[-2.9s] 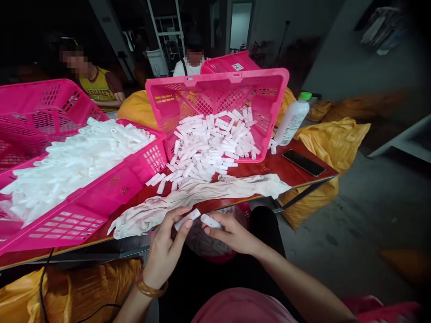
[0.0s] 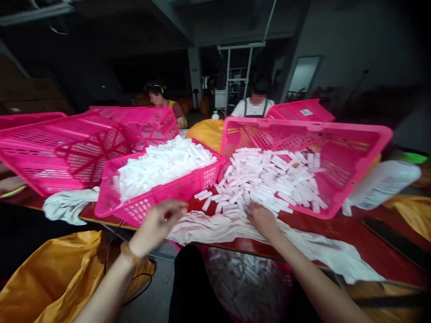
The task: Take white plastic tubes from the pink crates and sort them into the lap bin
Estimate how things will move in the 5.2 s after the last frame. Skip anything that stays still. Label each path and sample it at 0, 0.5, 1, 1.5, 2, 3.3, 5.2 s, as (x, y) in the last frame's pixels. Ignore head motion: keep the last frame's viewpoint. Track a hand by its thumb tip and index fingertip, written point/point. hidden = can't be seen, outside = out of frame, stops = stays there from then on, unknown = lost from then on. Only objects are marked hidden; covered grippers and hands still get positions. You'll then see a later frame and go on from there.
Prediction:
translucent plastic sleeve: hidden (152, 163) (245, 256) (249, 274) (254, 275) (260, 313) hidden
white plastic tube: hidden (281, 235) (263, 271) (260, 285) (262, 282) (262, 317) hidden
left hand: (183, 210)/(186, 208) (164, 168)/(158, 166) (241, 260)/(244, 251) (242, 268)/(242, 258) (249, 266)/(245, 287) (254, 311)/(255, 315) unknown
right hand: (250, 212)/(249, 208) (276, 237)/(270, 231) (260, 277)/(255, 277) (253, 296)/(247, 292) (256, 289)/(251, 284) (254, 302)/(258, 311) (211, 205)/(205, 204)

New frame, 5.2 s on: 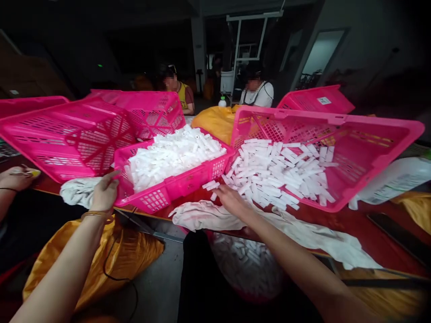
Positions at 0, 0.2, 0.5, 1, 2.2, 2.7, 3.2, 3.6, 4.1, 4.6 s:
translucent plastic sleeve: hidden hidden hidden (172, 190) (276, 271) (265, 285) hidden hidden hidden hidden
white plastic tube: hidden hidden (239, 194) (290, 266) (285, 276) (269, 289) hidden hidden hidden hidden
translucent plastic sleeve: hidden hidden hidden hidden hidden hidden hidden hidden (196, 171) (262, 249)
white plastic tube: hidden hidden hidden hidden hidden hidden hidden hidden (306, 219) (278, 259)
right hand: (222, 195)/(216, 194) (211, 195)/(209, 197) (236, 198)/(240, 196) (291, 276)/(279, 262) (281, 287)/(270, 284) (262, 293)/(261, 295) (290, 223)/(283, 219) (280, 205)/(280, 200) (298, 217)/(291, 212) (272, 264)/(266, 259)

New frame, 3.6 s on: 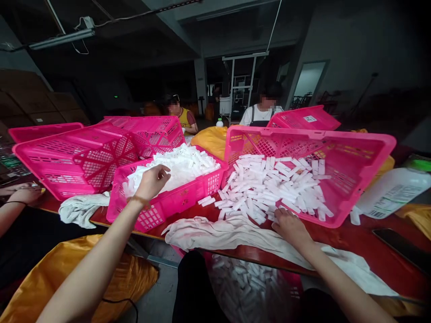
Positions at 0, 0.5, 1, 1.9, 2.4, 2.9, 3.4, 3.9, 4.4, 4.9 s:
translucent plastic sleeve: hidden (187, 186) (253, 270) (264, 295) (255, 318) hidden hidden hidden hidden hidden
white plastic tube: hidden (301, 236) (271, 283) (271, 305) outside hidden hidden hidden hidden hidden
white plastic tube: hidden hidden hidden hidden hidden hidden hidden (293, 220) (283, 288) (272, 289)
left hand: (172, 175)/(172, 173) (192, 187)/(188, 183) (260, 272)/(258, 269) (259, 293)/(259, 306) outside (233, 295)/(239, 287) (183, 171)/(187, 169) unknown
right hand: (277, 222)/(277, 217) (291, 234)/(285, 229) (264, 289)/(259, 284) outside outside (276, 266)/(272, 263) (276, 220)/(277, 215) (294, 229)/(293, 222) (277, 294)/(268, 285) (266, 295)/(261, 287)

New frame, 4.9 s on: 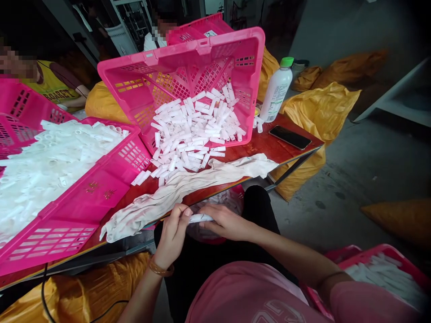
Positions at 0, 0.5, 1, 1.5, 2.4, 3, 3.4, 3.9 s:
translucent plastic sleeve: (195, 218) (198, 217) (196, 220) (198, 228) (220, 215) hidden hidden hidden
white plastic tube: (205, 218) (202, 219) (202, 222) (203, 230) (221, 216) hidden hidden hidden
white plastic tube: hidden hidden hidden hidden hidden hidden (223, 156) (199, 194)
left hand: (188, 211)/(191, 215) (188, 215)/(196, 205) (188, 225)/(191, 232) (192, 232)/(198, 234) (188, 236)/(193, 228) (75, 179)/(86, 174) (66, 173)/(71, 171) (120, 213)/(128, 204)
right hand: (200, 226)/(198, 222) (195, 229)/(195, 228) (200, 232)/(197, 231) (201, 240)/(200, 237) (220, 224)/(217, 221) (217, 157)/(219, 154) (227, 155)/(229, 153) (193, 186)/(196, 194)

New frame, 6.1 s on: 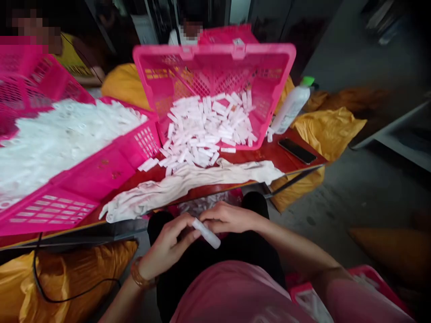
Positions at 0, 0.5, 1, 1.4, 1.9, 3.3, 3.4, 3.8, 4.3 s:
translucent plastic sleeve: hidden hidden hidden hidden hidden (201, 213) (202, 220) (200, 234) (202, 248)
white plastic tube: hidden hidden hidden hidden (232, 178) (209, 215) (207, 222) (205, 235) (207, 249)
left hand: (199, 235)/(199, 235) (197, 234)/(199, 234) (183, 211)/(187, 202) (111, 158)/(119, 155) (100, 145)/(96, 146) (194, 216)/(196, 223) (195, 221)/(198, 228) (197, 235)/(195, 252) (208, 262)/(206, 257)
right hand: (204, 232)/(204, 236) (204, 223)/(203, 229) (219, 220)/(215, 211) (216, 162)/(210, 162) (231, 175)/(225, 178) (203, 223)/(202, 224) (205, 232)/(204, 234) (207, 241)/(203, 241) (206, 258)/(203, 260)

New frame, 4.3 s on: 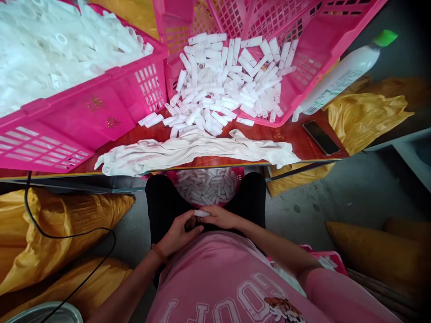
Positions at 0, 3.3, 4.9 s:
left hand: (205, 226)/(203, 220) outside unknown
right hand: (202, 221)/(199, 222) (167, 121)/(159, 120) (218, 193)/(213, 193)

